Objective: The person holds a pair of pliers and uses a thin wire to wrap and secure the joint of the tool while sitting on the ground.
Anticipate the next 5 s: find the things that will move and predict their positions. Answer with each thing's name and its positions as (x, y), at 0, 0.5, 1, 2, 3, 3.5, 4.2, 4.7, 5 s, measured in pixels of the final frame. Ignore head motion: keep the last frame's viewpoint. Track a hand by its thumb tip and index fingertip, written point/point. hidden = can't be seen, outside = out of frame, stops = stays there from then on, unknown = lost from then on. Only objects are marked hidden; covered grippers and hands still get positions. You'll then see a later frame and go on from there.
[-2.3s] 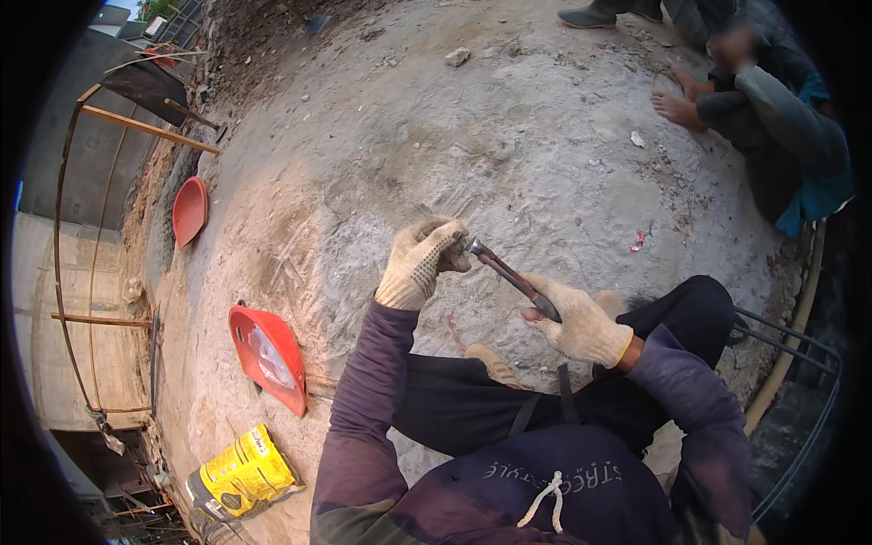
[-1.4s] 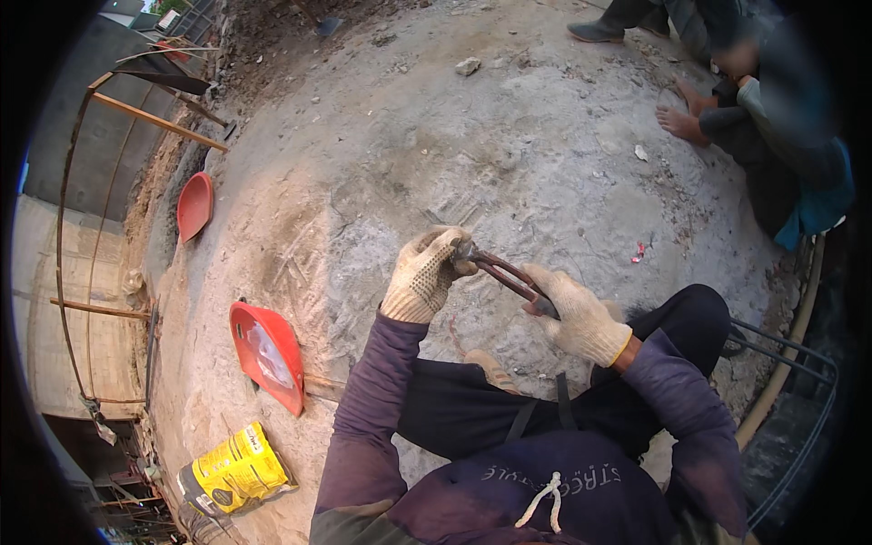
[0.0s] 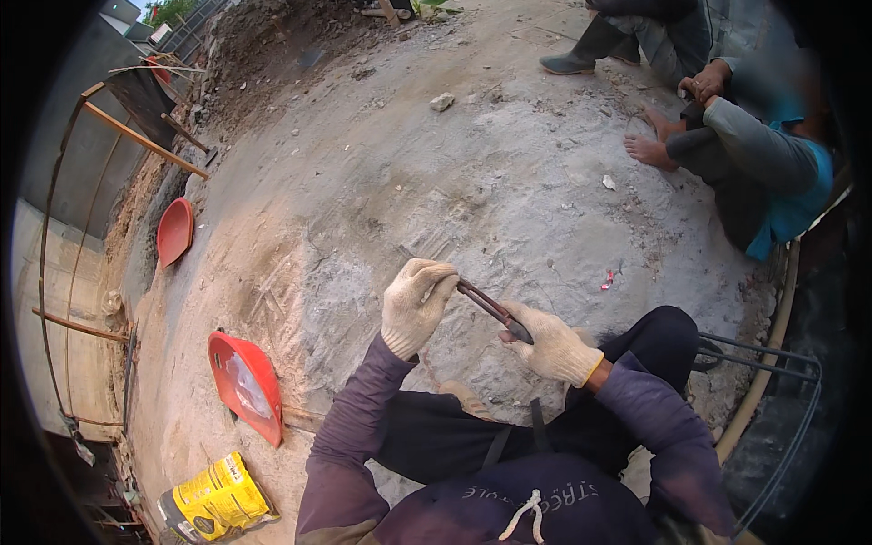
left hand: (451, 275)/(447, 266) (431, 270)/(441, 274) (424, 266)/(436, 266) (431, 266)/(438, 272) (429, 268)/(439, 270) (427, 265)/(440, 270) (447, 279)/(444, 275) (435, 269)/(444, 272) (435, 269)/(436, 269)

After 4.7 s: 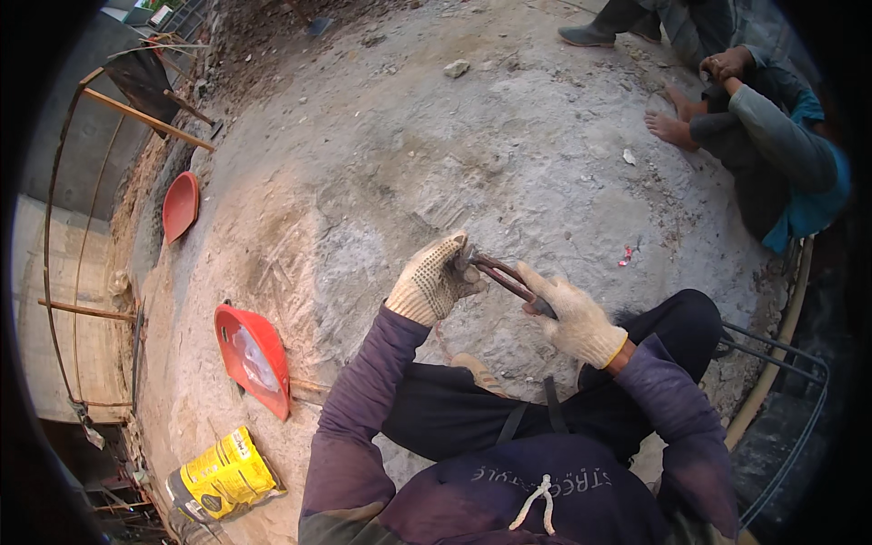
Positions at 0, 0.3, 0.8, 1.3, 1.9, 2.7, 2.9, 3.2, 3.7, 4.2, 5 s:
rusty red pincer pliers: (508, 278) (505, 276) (505, 282) (503, 282) (508, 281) (509, 279) (509, 279) (509, 283) (507, 288) (508, 289) (519, 264)
small piece of thin wire: hidden hidden hidden hidden (463, 247) (465, 247) (463, 247) (463, 249) (462, 255) (462, 256) (482, 225)
left hand: (453, 236)/(463, 240) (454, 237)/(455, 236) (454, 232)/(462, 236) (451, 242)/(461, 236) (455, 244)/(461, 239) (456, 240)/(464, 236) (455, 238)/(462, 237) (455, 235)/(462, 237) (456, 240)/(461, 243) (459, 239)/(463, 243) (541, 279)/(535, 278)
right hand: (536, 319)/(522, 265) (535, 319)/(518, 264) (527, 321)/(518, 272) (520, 322)/(516, 276) (519, 321)/(516, 275) (519, 316)/(516, 273) (519, 317)/(516, 274) (519, 321)/(514, 278) (517, 325)/(510, 283) (519, 327)/(512, 280) (526, 311)/(527, 283)

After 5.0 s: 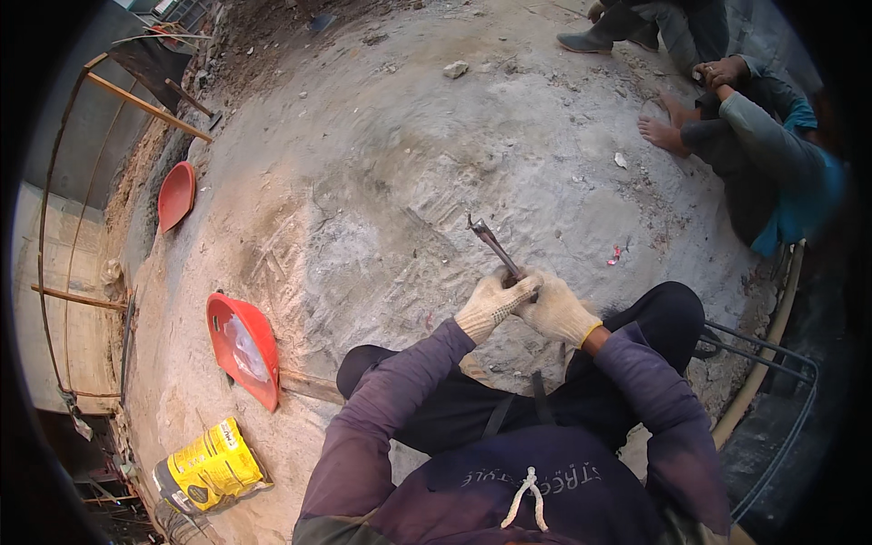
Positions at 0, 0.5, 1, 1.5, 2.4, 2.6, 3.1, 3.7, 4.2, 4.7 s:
rusty red pincer pliers: (505, 259) (492, 250) (482, 259) (479, 250) (505, 207) (495, 245) (496, 257) (494, 264) stops
small piece of thin wire: (470, 221) (452, 205) (434, 228) (431, 218) (453, 142) (444, 190) (452, 205) (449, 213) stops
left hand: (526, 273)/(520, 274) (520, 258)/(510, 263) (504, 243)/(507, 257) (492, 231)/(500, 244) (409, 168)/(441, 164) (428, 180)/(452, 185) (434, 192)/(457, 192) (435, 201)/(452, 201) stops
right hand: (511, 303)/(513, 277) (507, 300)/(514, 277) (503, 302)/(512, 267) (500, 290)/(509, 252) (503, 251)/(510, 251) (497, 277)/(504, 286) (498, 284)/(494, 292) (495, 291)/(490, 299) (496, 293)/(496, 302) (500, 297)/(494, 293)

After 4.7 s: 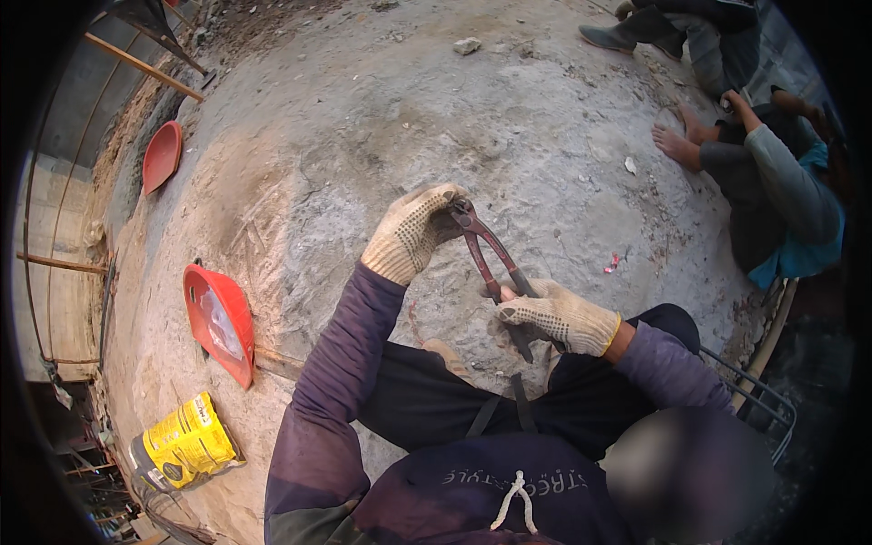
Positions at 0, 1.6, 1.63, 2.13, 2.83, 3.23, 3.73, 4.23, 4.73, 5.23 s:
left hand: (441, 190)/(458, 190) (434, 183)/(446, 182) (435, 183)/(447, 183) (439, 186)/(450, 186) (442, 191)/(454, 192) (441, 190)/(454, 192) (441, 192)/(454, 195) (443, 197)/(453, 199) (447, 196)/(455, 203) (441, 192)/(446, 208)
right hand: (502, 305)/(493, 295) (501, 298)/(504, 310) (501, 298)/(504, 311) (500, 298)/(504, 315) (498, 309)/(499, 298) (500, 307)/(498, 263) (500, 309)/(496, 267) (500, 309)/(497, 270) (498, 321)/(513, 306) (508, 310)/(518, 275)

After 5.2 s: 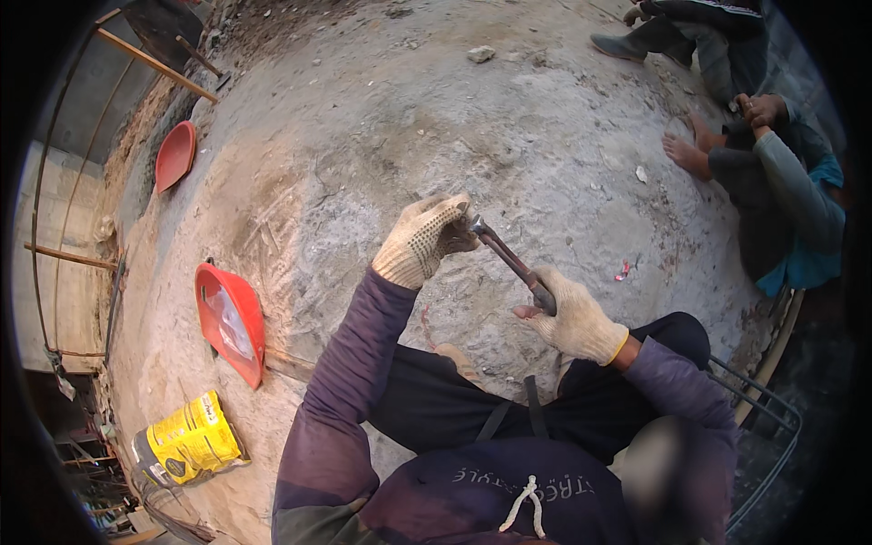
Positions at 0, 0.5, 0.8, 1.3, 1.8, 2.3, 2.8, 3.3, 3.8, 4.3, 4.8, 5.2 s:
rusty red pincer pliers: (514, 262) (529, 259) (521, 250) (530, 251) (533, 261) (526, 253) stops
small piece of thin wire: (469, 218) (473, 232) (461, 221) (477, 218) (475, 235) (473, 232) (472, 228) (473, 215) (473, 220) (473, 223) (471, 220) (470, 217)
left hand: (458, 197)/(462, 213) (463, 215)/(473, 218) (446, 202)/(454, 204) (472, 204)/(473, 205) (466, 217)/(478, 225) (476, 221)/(470, 211) (460, 212)/(472, 216) (466, 201)/(470, 205) (464, 205)/(468, 204) (464, 208)/(476, 216) (481, 214)/(477, 207) (457, 206)/(473, 209)
right hand: (521, 314)/(531, 280) (552, 284)/(552, 252) (541, 278)/(546, 246) (548, 284)/(556, 256) (557, 285)/(560, 257) (546, 287)/(551, 261) (549, 286)/(555, 262) (544, 283)/(552, 263) (545, 285)/(550, 257) (547, 285)/(552, 259) (545, 284)/(552, 268) (544, 285)/(549, 257)

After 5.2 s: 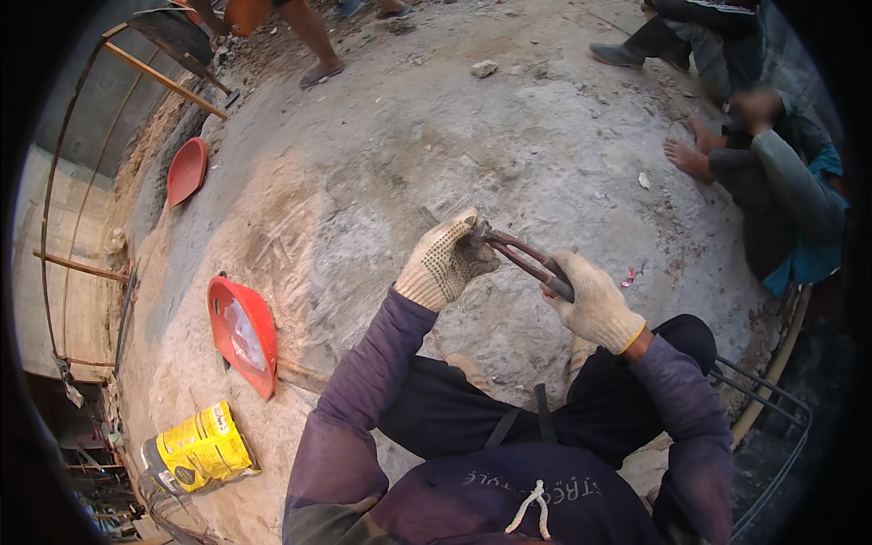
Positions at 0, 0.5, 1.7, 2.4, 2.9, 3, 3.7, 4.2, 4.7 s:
small piece of thin wire: (476, 228) hidden (477, 225) (477, 220) (466, 214) (468, 214) (478, 214) (466, 211) (478, 224)
left hand: (463, 217)/(478, 220) (473, 222)/(475, 219) (465, 215)/(471, 217) (464, 209)/(471, 211) (447, 207)/(459, 204) (447, 208)/(460, 203) (451, 201)/(462, 201) (444, 201)/(456, 199) (454, 206)/(465, 204)
right hand: (548, 292)/(553, 264) (552, 287)/(556, 262) (549, 290)/(555, 259) (544, 294)/(551, 269) (544, 298)/(545, 261) (540, 305)/(536, 263) (534, 314)/(525, 275) (532, 312)/(523, 280) (528, 320)/(529, 305)

